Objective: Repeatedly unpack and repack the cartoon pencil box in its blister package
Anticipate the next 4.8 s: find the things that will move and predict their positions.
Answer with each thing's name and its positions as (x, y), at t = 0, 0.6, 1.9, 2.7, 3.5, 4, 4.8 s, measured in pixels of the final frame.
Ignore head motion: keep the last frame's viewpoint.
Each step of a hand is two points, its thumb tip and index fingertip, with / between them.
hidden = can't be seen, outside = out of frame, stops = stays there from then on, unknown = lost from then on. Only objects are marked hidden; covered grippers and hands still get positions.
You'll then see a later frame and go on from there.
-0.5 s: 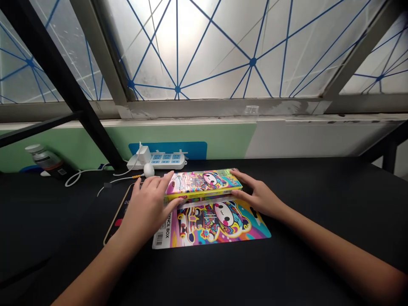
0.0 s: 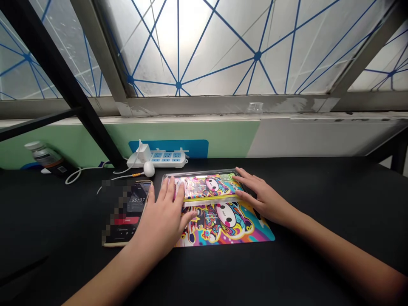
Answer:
cartoon pencil box: (204, 187) (205, 185) (198, 184) (194, 205) (196, 205) (195, 208) (226, 209)
printed cardboard backing card: (215, 223) (221, 224) (242, 266) (276, 210) (290, 206) (288, 217) (292, 211)
clear plastic blister tray: (207, 186) (210, 186) (202, 185) (198, 206) (201, 207) (200, 210) (229, 212)
left hand: (193, 210)/(184, 185) (210, 198)/(205, 180) (203, 193)/(200, 179) (210, 210)/(206, 194) (211, 211)/(206, 194) (214, 211)/(213, 194) (175, 174)/(186, 169)
right hand: (237, 192)/(231, 177) (218, 285)/(196, 230) (226, 227)/(234, 222) (249, 189)/(252, 195) (258, 187)/(264, 190) (247, 188)/(252, 194) (265, 199)/(258, 189)

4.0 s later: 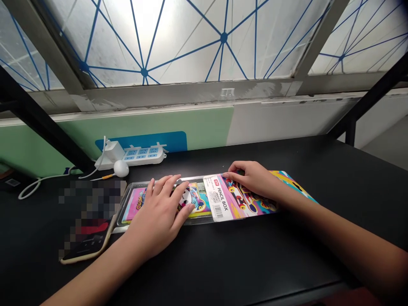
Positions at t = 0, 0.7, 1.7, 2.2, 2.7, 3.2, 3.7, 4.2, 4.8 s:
cartoon pencil box: (170, 201) (200, 198) (193, 201) (187, 184) (193, 197) (194, 199) (186, 196) (188, 196) hidden
printed cardboard backing card: (260, 196) (264, 190) (205, 197) (197, 191) (201, 214) (200, 218) (193, 178) (193, 188) (198, 192)
clear plastic blister tray: (175, 203) (204, 201) (198, 204) (194, 179) (198, 199) (198, 201) (191, 194) (192, 198) (195, 199)
left hand: (190, 202)/(189, 185) (141, 167)/(156, 162) (181, 193)/(179, 179) (176, 189)/(172, 179) (193, 217)/(186, 196) (192, 216)/(186, 185) (191, 206)/(183, 171) (187, 211)/(180, 194) (195, 217)/(183, 178)
right hand: (223, 174)/(229, 179) (240, 182)/(235, 174) (211, 177)/(213, 173) (222, 175)/(234, 173) (231, 208)/(208, 198) (215, 219)/(205, 186) (215, 201)/(212, 169) (215, 202)/(211, 190) (206, 233)/(191, 196)

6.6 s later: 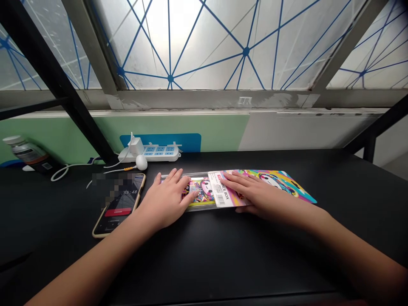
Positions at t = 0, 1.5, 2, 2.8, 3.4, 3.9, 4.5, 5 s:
cartoon pencil box: (201, 190) (195, 178) (195, 177) (193, 178) (191, 175) (219, 226) (215, 225) (218, 229)
printed cardboard backing card: (260, 188) (203, 218) (200, 219) (194, 212) stops
clear plastic blister tray: (207, 192) (200, 178) (200, 177) (196, 177) stops
left hand: (195, 190)/(189, 181) (188, 182)/(184, 168) (188, 182)/(186, 169) (189, 183)/(188, 172) (183, 178)/(181, 159) (187, 236)/(192, 219) (184, 247)/(176, 208) (189, 250)/(155, 198)
right hand: (239, 202)/(220, 180) (173, 248)/(164, 219) (180, 234)/(184, 220) (216, 184)/(215, 170) (215, 179)/(216, 163) (270, 240)/(257, 230) (246, 247)/(240, 207) (250, 195)/(248, 203)

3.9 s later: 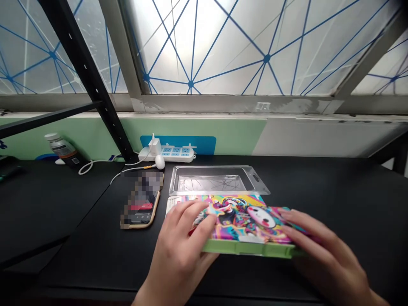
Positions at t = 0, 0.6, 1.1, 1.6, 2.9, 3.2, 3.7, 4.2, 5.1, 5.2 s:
cartoon pencil box: (242, 228) (235, 228) (239, 232) (243, 228) (232, 225) (233, 226) (234, 225) (235, 222) (234, 225) (232, 220)
left hand: (214, 234)/(220, 218) (206, 245)/(197, 208) (210, 249)/(180, 196) (210, 241)/(191, 207) (208, 244)/(184, 195) (208, 242)/(181, 194) (190, 249)/(188, 204) (195, 233)/(188, 205) (199, 233)/(178, 199) (197, 228)/(176, 193)
right hand: (293, 247)/(283, 235) (267, 252)/(260, 212) (272, 201)/(268, 209) (300, 251)/(274, 210) (232, 207)/(231, 209) (234, 205)/(233, 209) (261, 245)/(261, 245) (292, 279)/(269, 231) (280, 248)/(276, 212) (282, 244)/(278, 208)

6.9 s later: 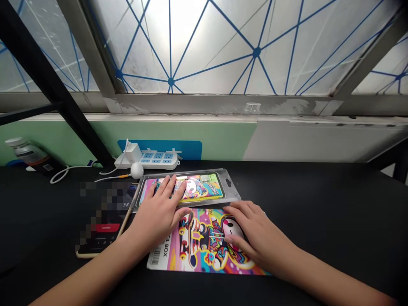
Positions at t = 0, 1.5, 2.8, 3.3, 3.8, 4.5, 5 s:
cartoon pencil box: (183, 188) (176, 201) (179, 204) (184, 213) (203, 225) hidden hidden
printed cardboard backing card: (214, 241) (267, 217) (279, 223) (272, 240) (268, 234) (200, 231) (152, 231)
clear plastic blister tray: (188, 189) (183, 207) (186, 214) (189, 222) (197, 238) (127, 250) hidden
left hand: (189, 206)/(186, 182) (187, 214)/(191, 196) (190, 224)/(193, 197) (203, 250)/(203, 204) (201, 242)/(202, 201) (155, 200)/(177, 192) (160, 197)/(173, 191)
right hand: (225, 232)/(223, 214) (253, 191)/(251, 192) (256, 191)/(257, 191) (241, 198)/(244, 201) (250, 199)/(254, 204) (201, 210)/(207, 201) (218, 195)/(219, 182)

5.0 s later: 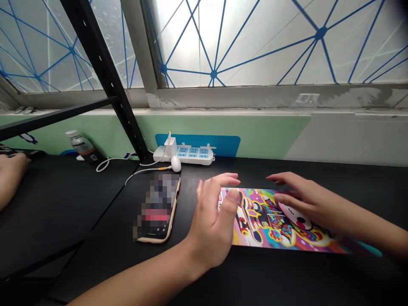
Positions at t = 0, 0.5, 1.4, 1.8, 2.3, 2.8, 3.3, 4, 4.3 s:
cartoon pencil box: hidden hidden (257, 211) (257, 213) (267, 216) (267, 215) (254, 216) (238, 216) (236, 215)
printed cardboard backing card: (284, 221) (284, 220) (266, 231) (266, 236) (269, 196) (273, 206) (262, 215) (305, 220) (322, 225)
clear plastic blister tray: hidden hidden (262, 215) (263, 218) (273, 215) (274, 216) (259, 217) (241, 218) (240, 217)
left hand: (233, 188)/(240, 184) (234, 191)/(233, 181) (253, 233)/(247, 224) (247, 233)/(238, 196) (252, 233)/(266, 198) (245, 213)/(252, 202) (252, 236)/(260, 218) (264, 247)/(245, 197) (266, 248)/(243, 196)
right hand: (274, 195)/(267, 181) (300, 204)/(289, 191) (317, 231)/(315, 229) (309, 246)/(287, 221) (313, 231)/(311, 184) (322, 226)/(319, 215) (289, 244)/(273, 212) (326, 228)/(306, 208) (301, 279)/(268, 218)

